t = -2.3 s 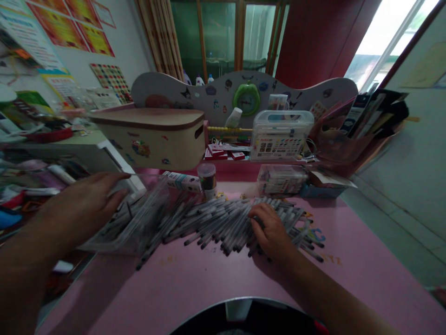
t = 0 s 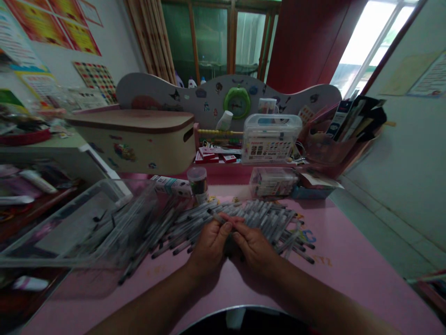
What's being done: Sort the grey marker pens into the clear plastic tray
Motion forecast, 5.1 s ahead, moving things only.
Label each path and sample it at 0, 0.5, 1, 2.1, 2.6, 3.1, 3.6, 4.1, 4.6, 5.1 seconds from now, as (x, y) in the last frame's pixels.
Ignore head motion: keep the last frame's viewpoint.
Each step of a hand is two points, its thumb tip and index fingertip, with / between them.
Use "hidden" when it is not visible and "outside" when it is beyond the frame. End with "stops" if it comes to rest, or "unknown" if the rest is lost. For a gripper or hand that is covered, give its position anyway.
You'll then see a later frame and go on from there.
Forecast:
grey marker pen: (229, 226) (225, 223) (220, 259) (223, 220) (224, 220) (226, 218) (225, 220) (225, 219) (220, 218) (185, 211)
left hand: (232, 222)/(236, 226) (221, 211)/(218, 210) (234, 228)/(235, 217) (227, 218)/(228, 217) (225, 216)/(226, 216) (223, 215)/(225, 216) (225, 215)/(225, 217) (223, 215)/(224, 216) (217, 213)/(219, 217) (183, 199)/(187, 202)
right hand: (232, 236)/(219, 218) (236, 231)/(230, 229) (240, 219)/(234, 218) (245, 213)/(248, 227) (242, 216)/(247, 225) (242, 219)/(245, 222) (244, 215)/(246, 228) (243, 215)/(244, 230) (245, 226)/(245, 223) (252, 214)/(257, 221)

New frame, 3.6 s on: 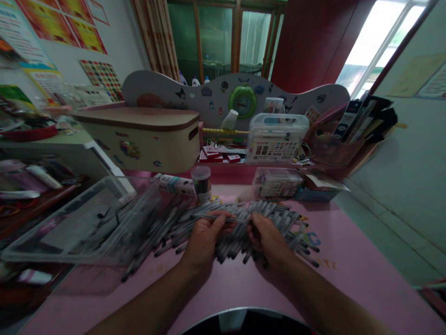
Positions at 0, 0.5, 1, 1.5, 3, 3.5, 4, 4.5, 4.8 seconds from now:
grey marker pen: (229, 220) (228, 219) (224, 218) (189, 210) (220, 246) hidden hidden hidden hidden
left hand: (229, 215)/(229, 216) (227, 215)/(227, 216) (221, 212)/(223, 217) (187, 198)/(191, 200) (227, 220)/(228, 222) unknown
right hand: (249, 215)/(249, 228) (247, 215)/(248, 231) (249, 227)/(249, 224) (256, 215)/(261, 222) (251, 221)/(245, 209) (254, 219)/(247, 212) (254, 221)/(246, 213) (252, 222)/(245, 216) (251, 223)/(243, 217)

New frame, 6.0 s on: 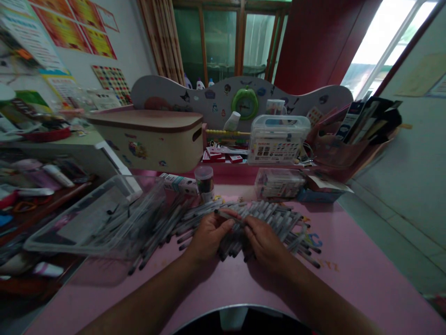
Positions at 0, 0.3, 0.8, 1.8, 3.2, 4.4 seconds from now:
grey marker pen: (231, 217) (227, 221) (228, 222) (213, 240) (228, 217) (226, 217)
left hand: (236, 220)/(236, 219) (233, 220)/(233, 222) (233, 220)/(231, 222) (227, 214)/(225, 209) (226, 212)/(229, 215) (223, 211)/(226, 214)
right hand: (244, 228)/(238, 234) (240, 232)/(232, 237) (239, 232)/(231, 237) (249, 221)/(243, 215) (245, 222)/(248, 224) (245, 222)/(247, 227)

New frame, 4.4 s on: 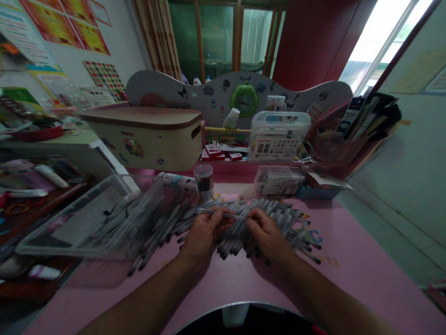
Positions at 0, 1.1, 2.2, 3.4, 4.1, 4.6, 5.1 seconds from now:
grey marker pen: (226, 215) (224, 217) (232, 247) hidden hidden hidden hidden
left hand: (224, 209)/(227, 212) (226, 211)/(227, 214) (233, 224)/(239, 220) (163, 201)/(170, 197) (174, 229)/(185, 222) (218, 226)/(223, 222) (247, 218)/(247, 219)
right hand: (246, 220)/(248, 225) (243, 224)/(244, 231) (240, 238)/(229, 214) (256, 218)/(248, 208) (254, 221)/(245, 211) (246, 223)/(242, 207) (243, 227)/(233, 220)

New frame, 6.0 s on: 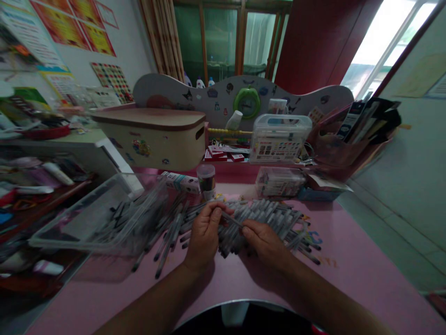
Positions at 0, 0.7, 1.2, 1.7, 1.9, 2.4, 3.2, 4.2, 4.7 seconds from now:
grey marker pen: (232, 221) (233, 222) (233, 222) (233, 221) (234, 222) (231, 222) (242, 233) (227, 259) (235, 260)
thin pen refill: hidden hidden hidden hidden hidden hidden hidden (275, 228) (239, 251)
left hand: (220, 208)/(225, 209) (225, 210)/(226, 212) (226, 210)/(226, 213) (236, 218)/(236, 217) (235, 219)/(235, 221) (233, 216)/(230, 216) (245, 232)/(248, 237) (243, 234)/(246, 233) (246, 233)/(246, 234)
right hand: (242, 229)/(241, 242) (241, 229)/(244, 243) (241, 230)/(242, 243) (240, 230)/(235, 236) (240, 234)/(228, 232) (236, 233)/(228, 241) (248, 218)/(250, 224) (272, 197)/(271, 203) (244, 220)/(245, 223)

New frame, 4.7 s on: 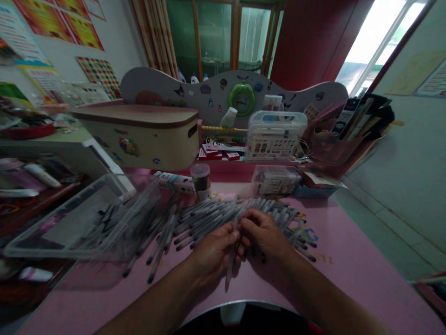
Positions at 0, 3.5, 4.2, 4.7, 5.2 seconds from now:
grey marker pen: (157, 258) (157, 258) (160, 246) (165, 241) (171, 234)
left hand: (242, 233)/(242, 233) (123, 286)/(147, 272) (143, 275)/(153, 265) unknown
right hand: (240, 220)/(240, 223) (248, 225)/(241, 221) (246, 226)/(239, 222) (246, 226)/(239, 222) (242, 227)/(239, 222)

